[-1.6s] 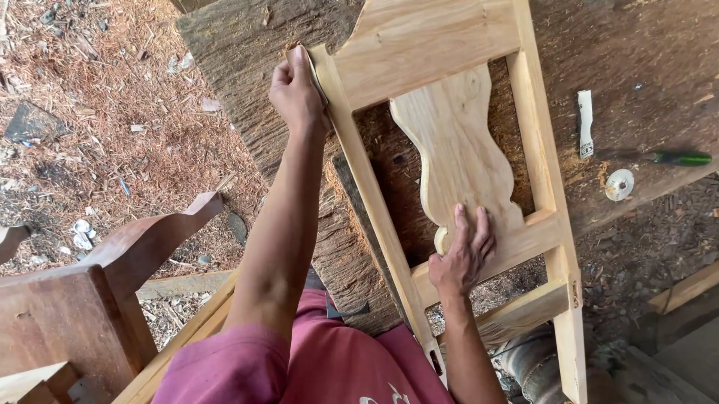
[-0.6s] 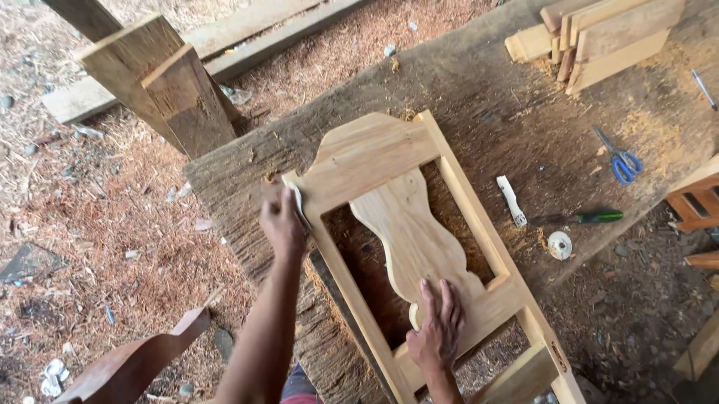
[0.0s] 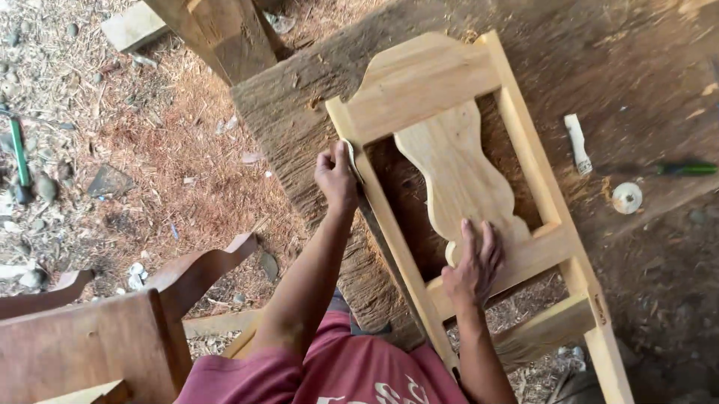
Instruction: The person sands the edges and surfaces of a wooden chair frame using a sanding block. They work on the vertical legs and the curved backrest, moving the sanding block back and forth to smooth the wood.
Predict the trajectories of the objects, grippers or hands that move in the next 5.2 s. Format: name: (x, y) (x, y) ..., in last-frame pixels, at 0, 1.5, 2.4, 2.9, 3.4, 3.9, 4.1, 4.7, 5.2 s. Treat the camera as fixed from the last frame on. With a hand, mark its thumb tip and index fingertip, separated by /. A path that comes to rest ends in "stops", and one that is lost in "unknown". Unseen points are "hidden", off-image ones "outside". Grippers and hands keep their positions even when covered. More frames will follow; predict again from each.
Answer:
small folded sandpaper piece: (353, 160) (357, 165) (427, 290) (419, 299) (418, 270) (398, 227) (423, 283) (435, 306) (398, 224)
left hand: (339, 139)/(339, 153) (348, 149)/(349, 159) (424, 286)/(415, 295) (419, 285)/(420, 292) (412, 264)/(413, 270) (396, 219)/(393, 228) (421, 275)/(418, 289) (426, 292)/(423, 308) (378, 222)/(388, 215)
right hand: (450, 271)/(464, 223) (449, 271)/(468, 225) (451, 277)/(466, 241) (451, 266)/(460, 236) (460, 275)/(465, 243) (451, 265)/(463, 239) (453, 268)/(461, 238) (459, 279)/(464, 246) (453, 282)/(466, 250)

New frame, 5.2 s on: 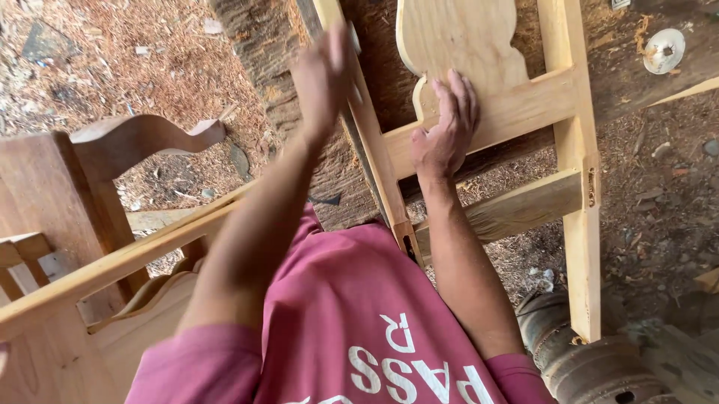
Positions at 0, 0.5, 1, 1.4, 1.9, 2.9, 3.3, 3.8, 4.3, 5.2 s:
small folded sandpaper piece: (354, 47) outside outside outside outside outside outside outside outside outside
left hand: (327, 43)/(339, 28) outside outside outside outside outside outside outside outside outside
right hand: (415, 132)/(436, 81) (425, 129)/(437, 80) (422, 106)/(436, 76) (423, 125)/(437, 79) (424, 128)/(437, 79) (424, 135)/(435, 77) (423, 126)/(438, 78) stops

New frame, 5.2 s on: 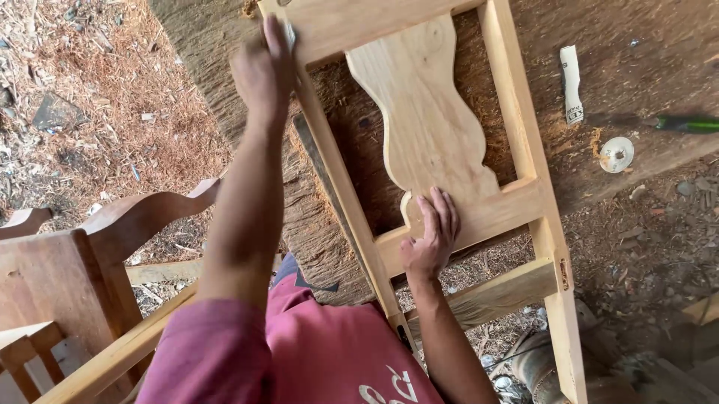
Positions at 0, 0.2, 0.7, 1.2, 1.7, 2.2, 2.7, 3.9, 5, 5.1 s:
small folded sandpaper piece: (290, 35) (288, 29) (310, 82) (354, 185) (363, 213) (349, 177) (345, 153) (370, 231) (380, 286) (379, 290)
left hand: (276, 21)/(289, 63) (275, 19)/(289, 55) (297, 78)/(307, 111) (341, 172)/(339, 200) (354, 201)/(346, 229) (344, 173)/(340, 198) (339, 146)/(333, 168) (359, 221)/(352, 246) (364, 273)/(367, 284) (364, 275)/(362, 293)
right hand: (411, 236)/(421, 197) (413, 237)/(421, 197) (410, 236)/(421, 196) (410, 237)/(421, 200) (405, 232)/(420, 200) (405, 230)/(420, 201) (407, 228)/(421, 201) (413, 228)/(421, 205) (429, 228)/(417, 207) (430, 228)/(418, 208)

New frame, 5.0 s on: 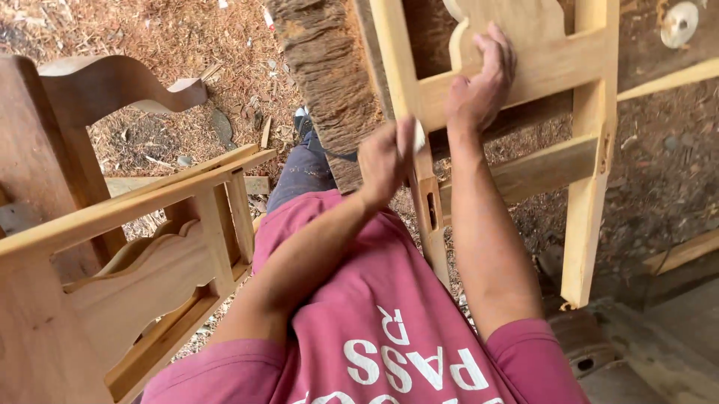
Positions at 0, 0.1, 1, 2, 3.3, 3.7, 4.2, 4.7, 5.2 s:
small folded sandpaper piece: (418, 137) (419, 137) (400, 14) (502, 39) (417, 60) (412, 71) (413, 68) (421, 57) (431, 53)
left hand: (405, 112)/(399, 141) (406, 113)/(395, 147) outside/(385, 25) (487, 19)/(494, 16) outside outside outside outside outside
right hand: (477, 78)/(471, 42) (479, 79)/(472, 44) (475, 81)/(465, 52) (523, 106)/(480, 37) (414, 121)/(395, 90) (415, 103)/(401, 99) (420, 100)/(396, 103) (406, 113)/(379, 99) (398, 116)/(411, 64)

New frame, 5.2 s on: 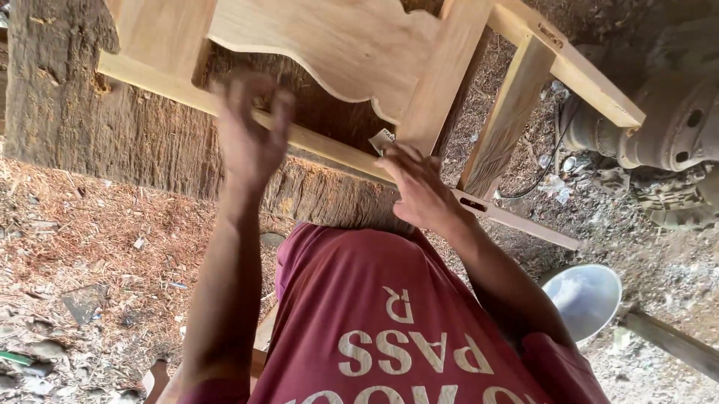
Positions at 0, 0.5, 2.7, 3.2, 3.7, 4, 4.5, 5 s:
small folded sandpaper piece: (382, 141) (394, 151) (387, 151) (394, 160) (394, 151) (395, 153) (385, 139) hidden
left hand: (289, 96)/(276, 84) (387, 154)/(394, 135) unknown
right hand: (404, 196)/(379, 162) (436, 209)/(378, 167) (392, 203)/(370, 139) (394, 212)/(382, 151) (395, 191)/(382, 143) (397, 193)/(381, 148) (385, 182)/(374, 130) (271, 176)/(256, 102)

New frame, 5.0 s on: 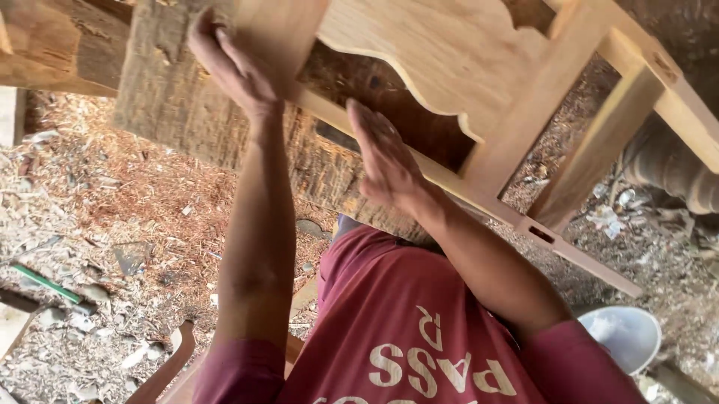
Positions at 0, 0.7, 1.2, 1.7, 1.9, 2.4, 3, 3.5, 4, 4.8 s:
left hand: (221, 39)/(220, 14) (226, 35)/(220, 19) (248, 22)/(235, 48) (344, 16)/(289, 1) (387, 23)/outside outside outside outside outside outside
right hand: (361, 183)/(352, 106) (312, 137)/(302, 67) (499, 259)/(514, 191) (472, 221)/(511, 177) (478, 219)/(505, 185) (480, 204)/(517, 185) (492, 203)/(487, 207) (489, 184)/(482, 199) (473, 219)/(519, 189) (494, 230)/(528, 196)

